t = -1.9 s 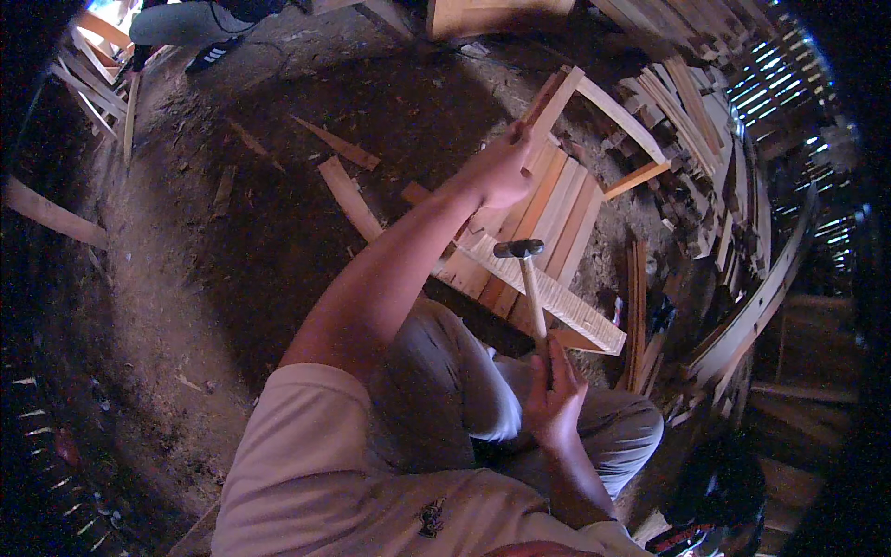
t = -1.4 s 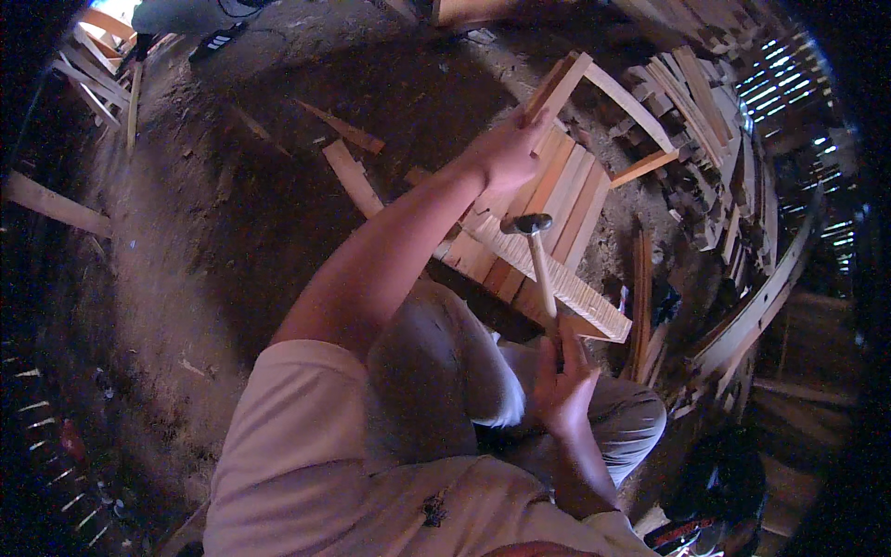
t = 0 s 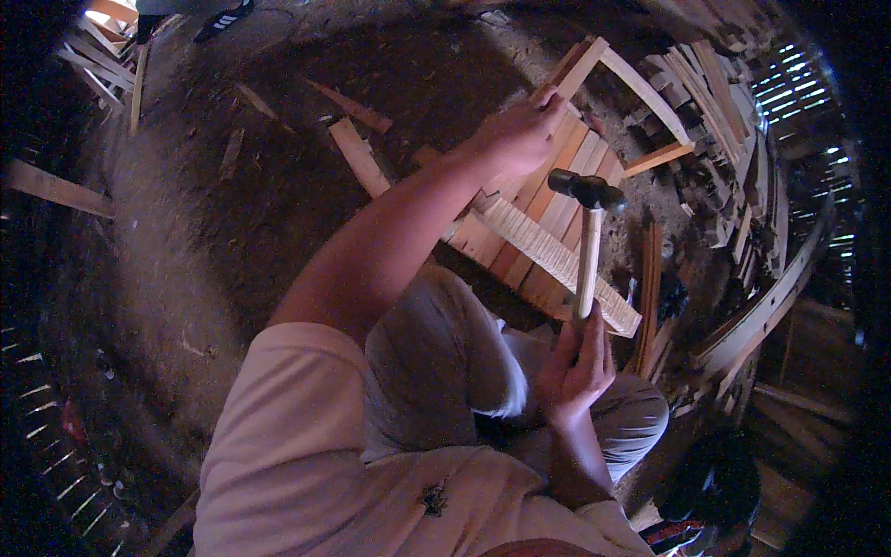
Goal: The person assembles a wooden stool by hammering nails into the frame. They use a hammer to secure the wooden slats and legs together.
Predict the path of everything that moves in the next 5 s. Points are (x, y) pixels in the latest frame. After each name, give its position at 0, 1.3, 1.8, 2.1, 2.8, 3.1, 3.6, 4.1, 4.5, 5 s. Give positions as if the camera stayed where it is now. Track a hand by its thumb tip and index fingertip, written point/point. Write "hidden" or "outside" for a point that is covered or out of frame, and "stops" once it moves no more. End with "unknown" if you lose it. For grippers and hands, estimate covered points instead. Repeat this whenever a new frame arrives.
hammer with wooden handle: (590, 244) (605, 250) (601, 233) (595, 235) (642, 245) (633, 240) (526, 235) (663, 250) (652, 271) (569, 231)
right hand: (567, 327)/(588, 301) (560, 326)/(581, 298) (575, 320)/(598, 293) (575, 323)/(596, 296) (594, 326)/(620, 300) (586, 322)/(614, 300) (542, 315)/(556, 285) (595, 323)/(616, 302) (585, 325)/(596, 302) (569, 315)/(581, 293)

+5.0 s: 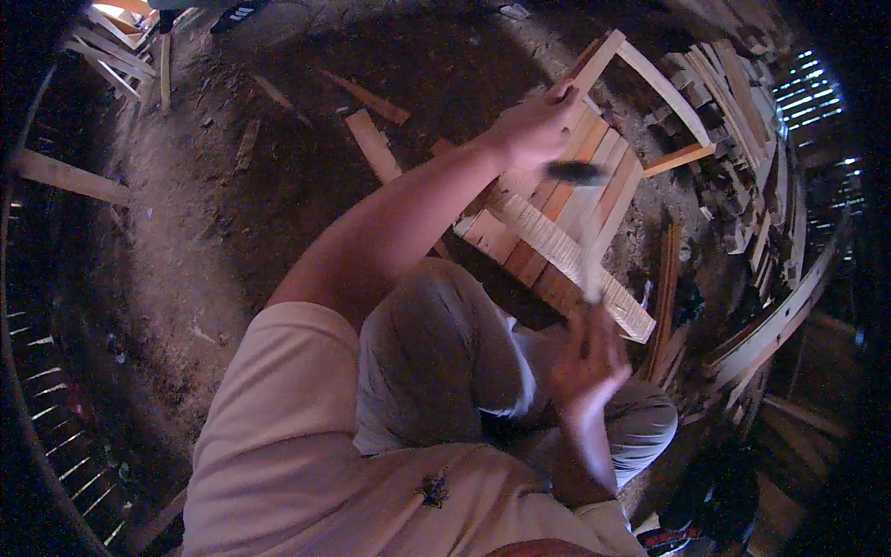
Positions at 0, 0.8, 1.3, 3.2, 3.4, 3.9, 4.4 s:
wooden slatted stool with armrests: (569, 191) (569, 191) (569, 191) (583, 182) (579, 184) (580, 186) (624, 197)
hammer with wooden handle: (589, 230) (695, 278) (549, 231) (721, 390) (721, 398) (717, 403) hidden
left hand: (558, 127)/(575, 95) (565, 129)/(577, 90) (569, 126)/(583, 85) (563, 124)/(580, 84) (568, 126)/(581, 84) (575, 140)/(583, 95) (551, 120)/(570, 83)
right hand: (585, 317)/(598, 295) (603, 331)/(621, 312) (564, 317)/(574, 291) (696, 414)/(702, 409) (698, 418)/(699, 410) (699, 422)/(700, 413) (664, 377)/(662, 382)

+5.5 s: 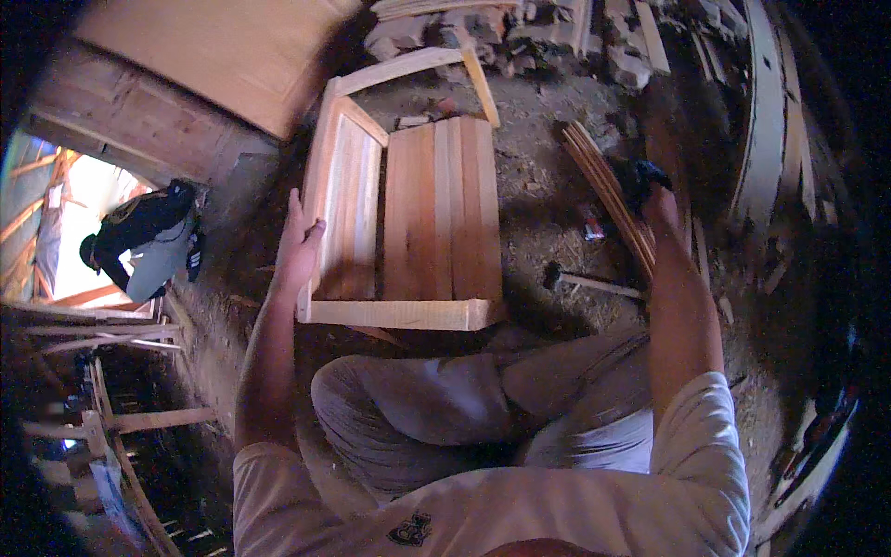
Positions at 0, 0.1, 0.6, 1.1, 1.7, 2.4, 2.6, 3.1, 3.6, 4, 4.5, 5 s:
wooden slatted stool with armrests: (398, 202) (393, 211) (395, 213) (380, 231) (367, 214) (346, 234) (330, 236) (389, 202) (382, 214) (379, 236) (409, 236) (423, 240)
left hand: (319, 221)/(301, 188) (316, 226)/(295, 196) (326, 225)/(310, 193) (318, 225)/(323, 200) (344, 200)/(324, 162) (292, 248)/(281, 236) (290, 247)/(275, 241) (332, 201)/(317, 180) (330, 245)/(335, 225) (348, 273)/(338, 245) (452, 268)/(436, 252) (490, 255)/(467, 238)
right hand: (649, 186)/(648, 187) (643, 188)/(642, 189) (672, 156)/(671, 158) (598, 287)/(600, 284) (414, 298)/(408, 277) (359, 326)/(350, 309) (366, 289)/(361, 272) (484, 172)/(478, 153) (526, 242)/(517, 226) (491, 194)/(476, 190) (540, 114)/(530, 121) (640, 180)/(633, 175)

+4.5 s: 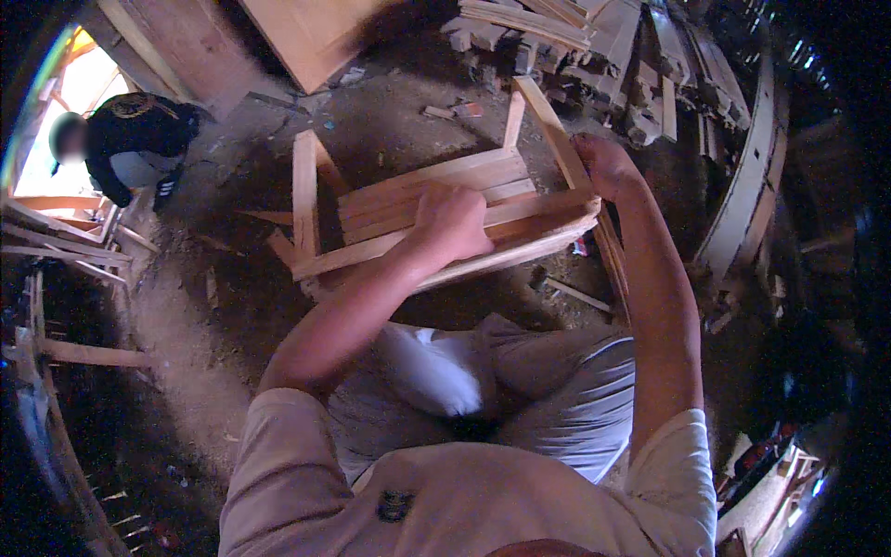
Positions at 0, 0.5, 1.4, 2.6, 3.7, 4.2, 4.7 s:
left hand: (476, 241)/(463, 224) (510, 239)/(491, 220) (346, 294)/(332, 259) (332, 291)/(321, 257) (331, 281)/(302, 251) stops
right hand: (573, 139)/(561, 142) (640, 212)/(634, 207) (614, 264)/(609, 262) (595, 252)/(587, 247) (558, 270)/(556, 256) (430, 282)/(428, 263) (406, 291)/(407, 279)

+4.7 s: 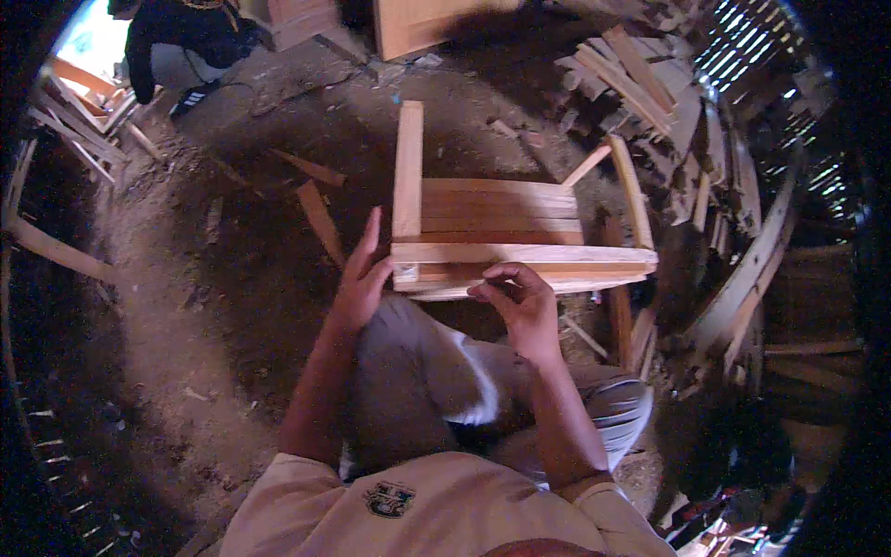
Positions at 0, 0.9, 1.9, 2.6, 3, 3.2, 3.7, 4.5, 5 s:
hammer with wooden handle: (581, 334) (581, 334) (581, 334) (581, 334) (581, 334) (581, 334) (568, 322) (594, 336) (614, 332)
small metal nail: (477, 283) (413, 238) (410, 240) (404, 238) stops
left hand: (389, 260)/(376, 213) (397, 262)/(368, 222) (391, 261)/(367, 220) (401, 241)/(391, 209) (401, 238)/(392, 220) (408, 239)/(397, 230) (400, 235)/(391, 229) (398, 237)/(391, 236) (397, 238)/(394, 237)
right hand: (483, 288)/(486, 277) (424, 242)/(422, 232) (423, 245)/(417, 236) (420, 261)/(415, 241) (547, 255)/(539, 235) (609, 309)/(611, 296) (585, 340)/(585, 328) (591, 332)/(593, 322) (625, 359)/(629, 351)

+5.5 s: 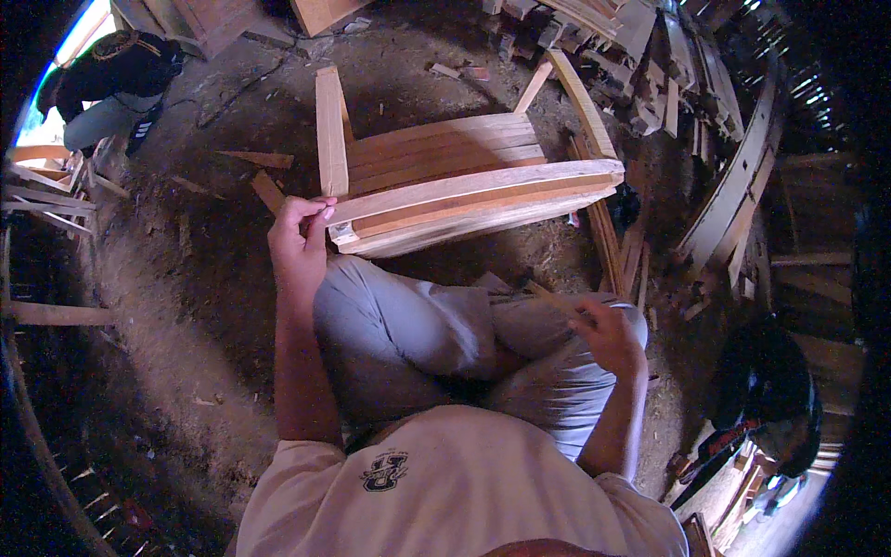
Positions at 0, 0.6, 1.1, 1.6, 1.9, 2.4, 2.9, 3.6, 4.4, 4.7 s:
hammer with wooden handle: (550, 298) (537, 302) (536, 300) (536, 300) (533, 294) (436, 225) (380, 222) (392, 230) (426, 209) (428, 213)
small metal nail: (336, 199) (336, 199) (335, 200) (335, 200) (337, 200) (342, 200) (347, 204) (354, 201) (339, 203) (342, 205)
left hand: (325, 209)/(320, 210) (325, 209)/(320, 209) (324, 209)/(321, 210) (328, 210)/(324, 209) (332, 209)/(329, 205) (343, 208)/(323, 198) (350, 214)/(332, 205) (346, 212)/(323, 196) (327, 228)/(329, 192) (333, 226)/(334, 203)
right hand: (574, 325)/(578, 309) (562, 329)/(566, 313) (560, 328)/(562, 311) (563, 324)/(568, 308) (563, 330)/(563, 306) (475, 299)/(473, 269) (445, 275)/(435, 246) (444, 285)/(437, 254) (462, 262)/(463, 237) (462, 266)/(462, 243)

